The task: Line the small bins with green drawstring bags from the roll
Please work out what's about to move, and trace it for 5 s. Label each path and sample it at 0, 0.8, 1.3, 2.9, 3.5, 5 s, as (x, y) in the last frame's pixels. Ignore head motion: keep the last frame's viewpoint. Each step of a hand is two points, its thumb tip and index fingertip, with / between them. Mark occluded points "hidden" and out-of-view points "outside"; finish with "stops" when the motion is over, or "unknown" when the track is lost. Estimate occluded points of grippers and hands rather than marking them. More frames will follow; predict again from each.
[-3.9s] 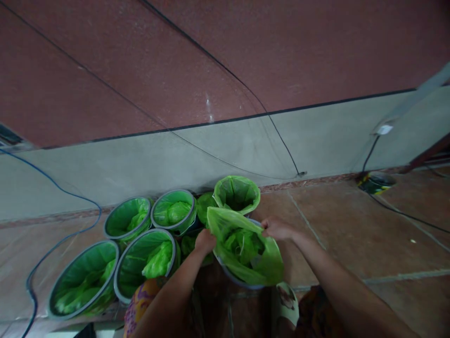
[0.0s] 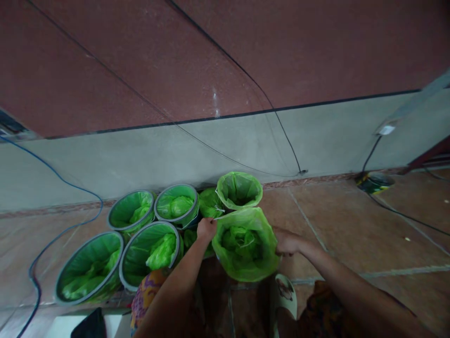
left hand: (215, 221)/(217, 228) (215, 217)/(213, 226) (224, 208)/(229, 209) unknown
right hand: (278, 256)/(271, 252) (272, 269)/(274, 271) unknown

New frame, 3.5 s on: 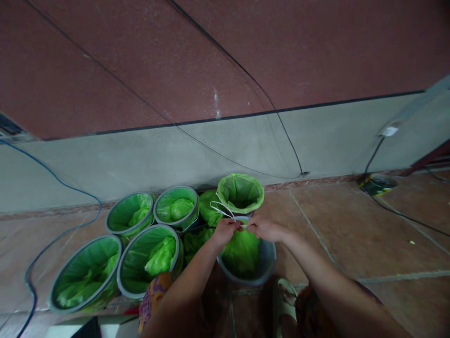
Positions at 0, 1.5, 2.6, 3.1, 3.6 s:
left hand: (241, 224)/(243, 230) (233, 225)/(234, 231) (246, 221)/(245, 225) (241, 222)/(239, 221) (240, 223)/(238, 217)
right hand: (248, 230)/(251, 238) (257, 213)/(255, 218) (241, 214)/(238, 205) (240, 222)/(236, 211) unknown

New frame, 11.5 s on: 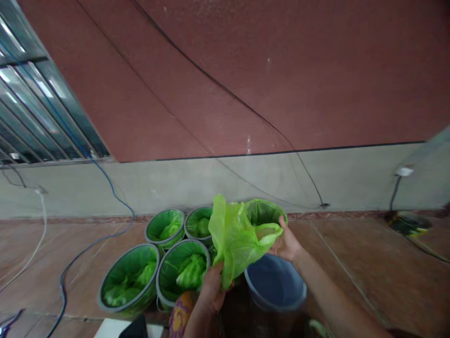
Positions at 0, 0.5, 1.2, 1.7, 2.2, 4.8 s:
empty green plastic bag: (238, 238) (268, 319) (241, 303) (229, 331) (256, 270) (280, 300)
left hand: (227, 260)/(228, 263) (240, 283)/(242, 282) (210, 312)/(217, 298) outside (178, 258)/(169, 253) (198, 269)/(200, 264)
right hand: (274, 219)/(257, 231) (309, 287)/(300, 261) (301, 260)/(294, 255) (260, 281)/(248, 268) (347, 249)/(329, 232) (374, 320)/(359, 309)

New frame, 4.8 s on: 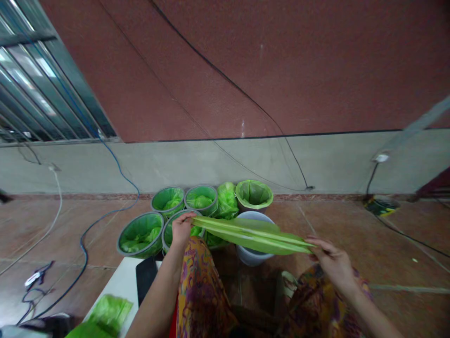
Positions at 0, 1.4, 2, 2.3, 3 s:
empty green plastic bag: (250, 236) (199, 289) (231, 245) (246, 217) (255, 206)
left hand: (193, 217)/(194, 216) (159, 293)/(161, 277) (183, 230)/(175, 216) (197, 204)/(194, 189) (207, 204)/(207, 203)
right hand: (310, 245)/(304, 242) (232, 247)/(225, 258) (271, 205)/(267, 197) (294, 199)/(287, 188) (307, 205)/(300, 202)

